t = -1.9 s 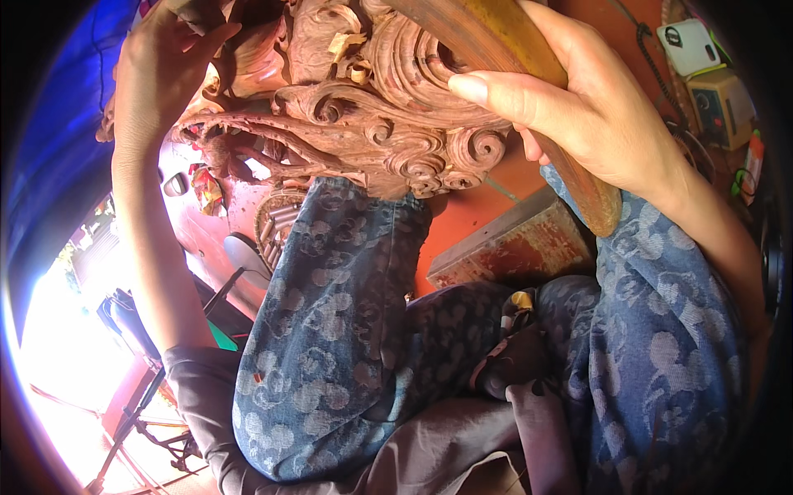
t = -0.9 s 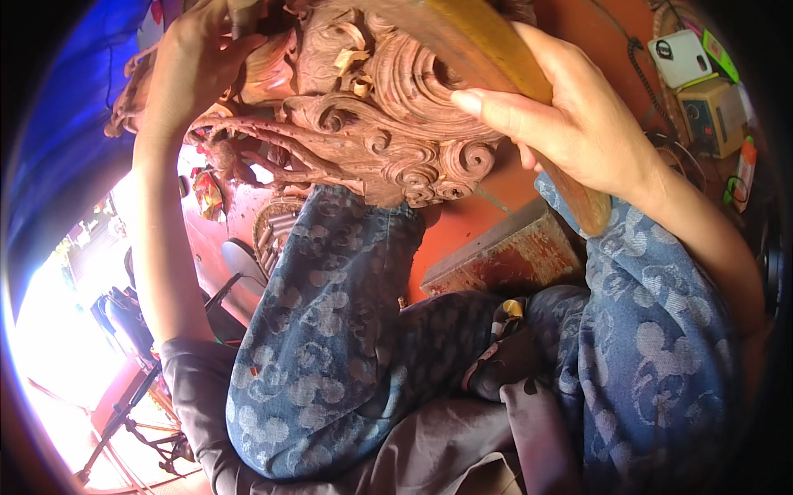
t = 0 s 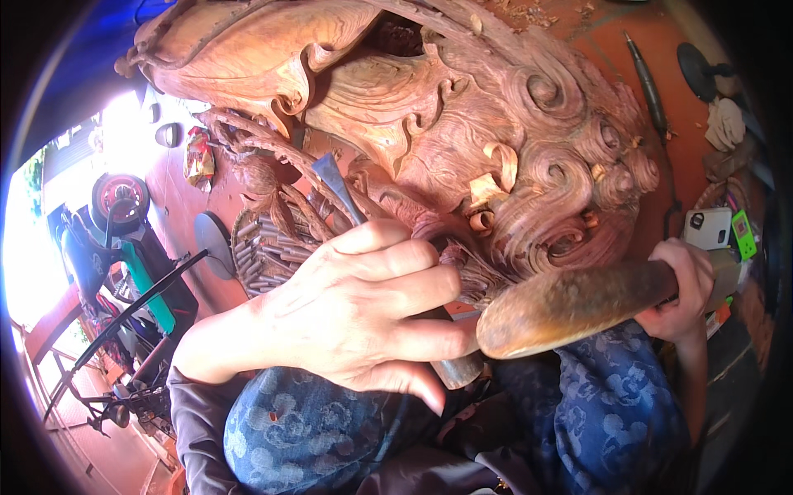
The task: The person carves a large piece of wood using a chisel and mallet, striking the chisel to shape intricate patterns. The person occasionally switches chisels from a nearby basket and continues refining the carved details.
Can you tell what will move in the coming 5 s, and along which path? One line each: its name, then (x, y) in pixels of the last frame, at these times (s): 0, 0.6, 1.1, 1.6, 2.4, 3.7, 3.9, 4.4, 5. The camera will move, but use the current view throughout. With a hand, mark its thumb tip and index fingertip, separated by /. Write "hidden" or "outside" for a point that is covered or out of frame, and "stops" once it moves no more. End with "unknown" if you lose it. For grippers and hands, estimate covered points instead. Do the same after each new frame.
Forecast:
wooden mallet: (601, 297) (592, 326) (564, 348) (563, 347) (559, 331) (511, 339) (505, 332) (501, 313) (504, 307)
wood-handled chisel: (403, 285) (381, 195) (354, 192) (360, 185) (346, 172) (220, 208) (262, 197) (300, 164) (302, 160)
left hand: (442, 390)/(453, 333) (434, 246)/(404, 234) (382, 209)/(363, 221) (395, 178)/(346, 204) (377, 186)/(357, 209) (176, 269)/(153, 224) (266, 224)/(214, 223) (325, 164)/(319, 161) (319, 157)/(318, 149)
right hand: (630, 283)/(655, 253) (626, 277)/(644, 253) (618, 279)/(629, 263) (627, 261)/(634, 250) (628, 242)/(631, 228) (570, 292)/(574, 287) (575, 290)/(576, 272) (572, 294)/(575, 256) (578, 300)/(573, 259)

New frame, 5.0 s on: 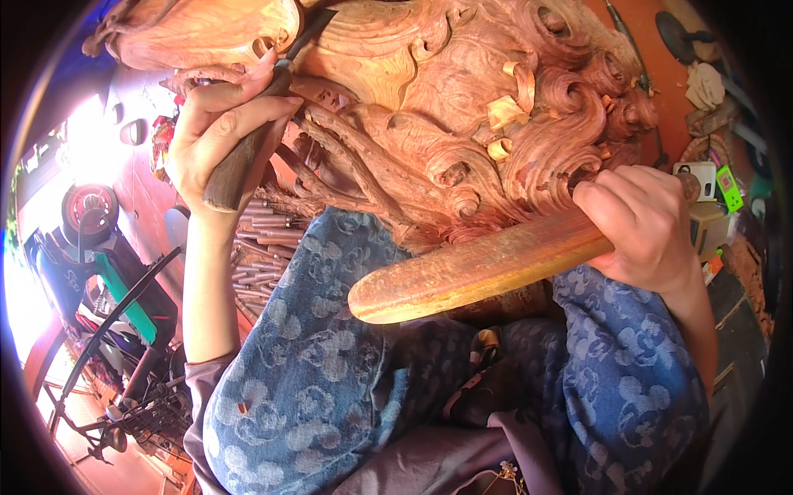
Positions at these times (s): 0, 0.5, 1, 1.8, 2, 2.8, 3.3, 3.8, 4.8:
wooden mallet: (514, 259) (514, 256) (512, 250) (536, 231) (519, 248) (515, 246) (524, 228) (541, 201) (495, 277)
wood-handled chisel: (266, 109) (265, 115) (266, 107) (315, 76) (312, 80) (317, 100) (317, 86) (326, 77) (296, 84)
left hand: (286, 106)/(286, 92) (286, 122)/(287, 117) (283, 119)/(290, 102) (327, 87)/(342, 71) (319, 83)/(342, 75) (339, 114)/(346, 98) (330, 107)/(343, 92) (337, 102)/(347, 93) (308, 114)/(319, 106)
right hand: (589, 246)/(589, 198) (588, 249)/(589, 204) (586, 245)/(592, 202) (491, 232)/(449, 224) (488, 235)/(444, 237) (528, 255)/(489, 254) (529, 237)/(475, 241) (528, 211)/(476, 216) (506, 258)/(456, 262)

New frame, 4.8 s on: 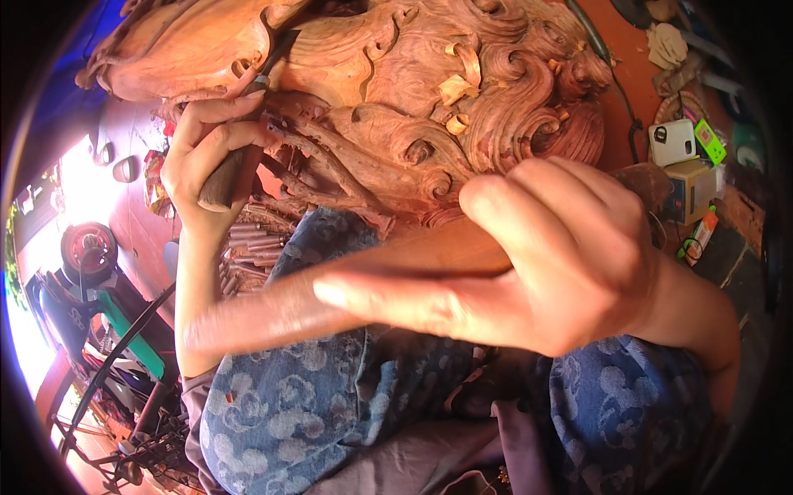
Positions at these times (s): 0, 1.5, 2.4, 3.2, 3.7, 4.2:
wooden mallet: (421, 256) (422, 231) (422, 188) (415, 241) (393, 275) (395, 233)
left hand: (261, 137)/(265, 128) (273, 130)/(274, 127) (266, 117)/(273, 97) (255, 134)/(262, 123) (249, 124)/(260, 115) (259, 117)/(266, 104)
right hand: (441, 239)/(367, 242) (437, 228)/(367, 225) (449, 201)/(359, 188) (450, 245)/(368, 256) (433, 252)/(344, 283) (477, 191)/(367, 211)

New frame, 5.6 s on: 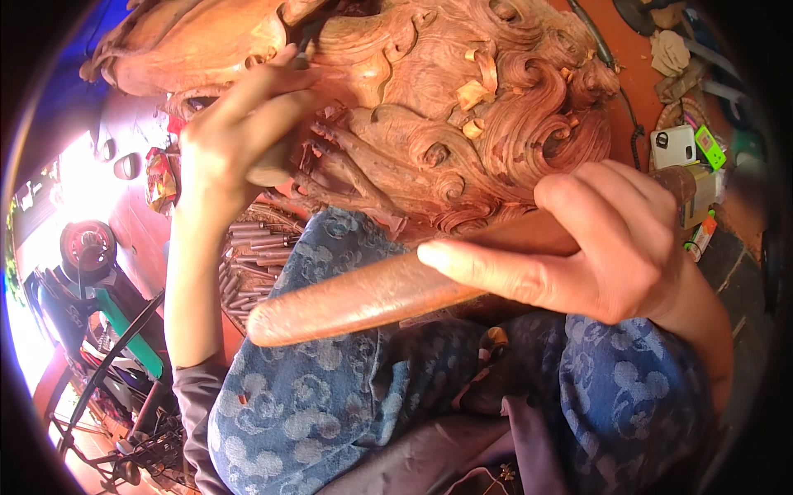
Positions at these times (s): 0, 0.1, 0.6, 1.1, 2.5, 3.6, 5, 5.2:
wooden mallet: (477, 244) (494, 252) (542, 248) (578, 220) (541, 24) (582, 187) (540, 139) (535, 136)
wood-handled chisel: (283, 111) (281, 94) (386, 103) (376, 84) (360, 39) (211, 136) (223, 81) (229, 34)
left hand: (287, 114)/(312, 94) (294, 126)/(309, 110) (418, 141)/(417, 91) (371, 112)/(401, 61) (354, 57)/(380, 32) (224, 173)/(164, 173) (240, 98)/(198, 93) (229, 54)/(199, 21)
right hand: (519, 233)/(452, 247) (521, 250)/(468, 261) (545, 250)/(512, 258) (582, 227)/(557, 224) outside (593, 157)/(593, 127) (561, 96)/(549, 58) (556, 91)/(542, 53)

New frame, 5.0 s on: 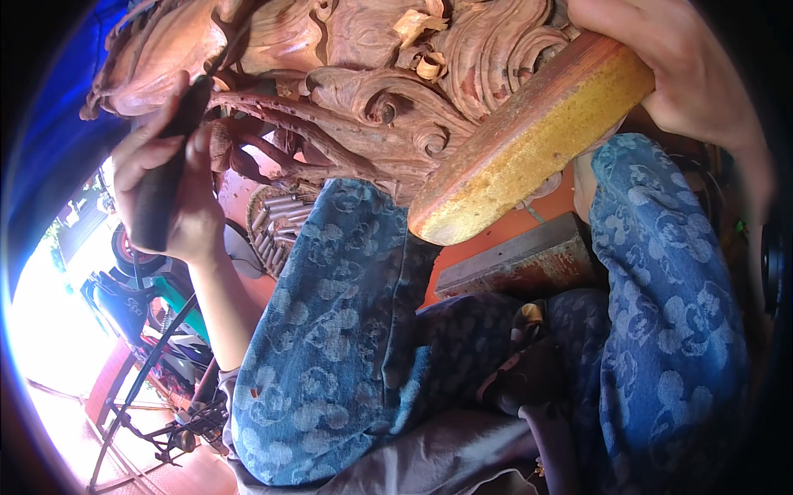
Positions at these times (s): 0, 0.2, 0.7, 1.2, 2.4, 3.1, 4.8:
wooden mallet: (564, 111) (558, 107) (584, 55) (653, 93) (578, 65) (594, 67) (566, 58)
wood-handled chisel: (186, 118) (161, 88) hidden hidden hidden hidden hidden
left hand: (208, 127)/(166, 138) (167, 107)/(131, 91) (196, 26)/(196, 4) outside unknown
right hand: (587, 51)/outside (581, 44)/outside (620, 136)/(611, 37) (610, 152)/(589, 13) (538, 123)/(528, 62) (555, 115)/(538, 40) (539, 130)/(534, 85)

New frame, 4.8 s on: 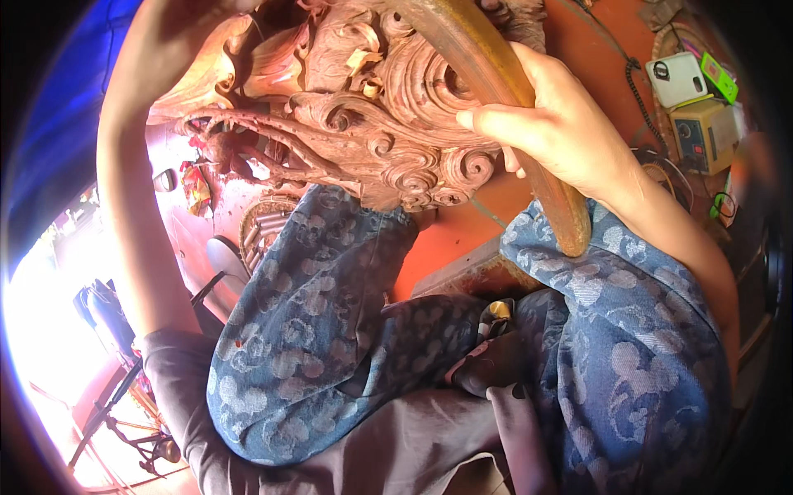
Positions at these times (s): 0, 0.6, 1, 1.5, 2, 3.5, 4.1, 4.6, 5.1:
wooden mallet: (489, 68) (483, 79) (518, 40) (532, 24) (544, 155) (487, 228) (480, 228) (480, 228) (493, 203)
wood-handled chisel: hidden hidden (108, 72) (343, 182) (236, 142) (180, 187) (228, 144) (226, 141) (237, 135)
left hand: (246, 4)/outside (267, 23)/outside (142, 57)/(128, 37) (397, 252)/(415, 214) (246, 183)/(258, 189) (167, 208)/(136, 203) (254, 135)/(235, 136) (250, 139)/(228, 120) (255, 127)/(242, 114)
right hand: (468, 122)/(471, 93) (456, 129)/(457, 90) (508, 108)/(502, 64) (594, 67)/(577, 13) (598, 73)/(586, 29) (529, 168)/(517, 152) (532, 165)/(512, 140) (535, 168)/(510, 136) (555, 169)/(515, 130)

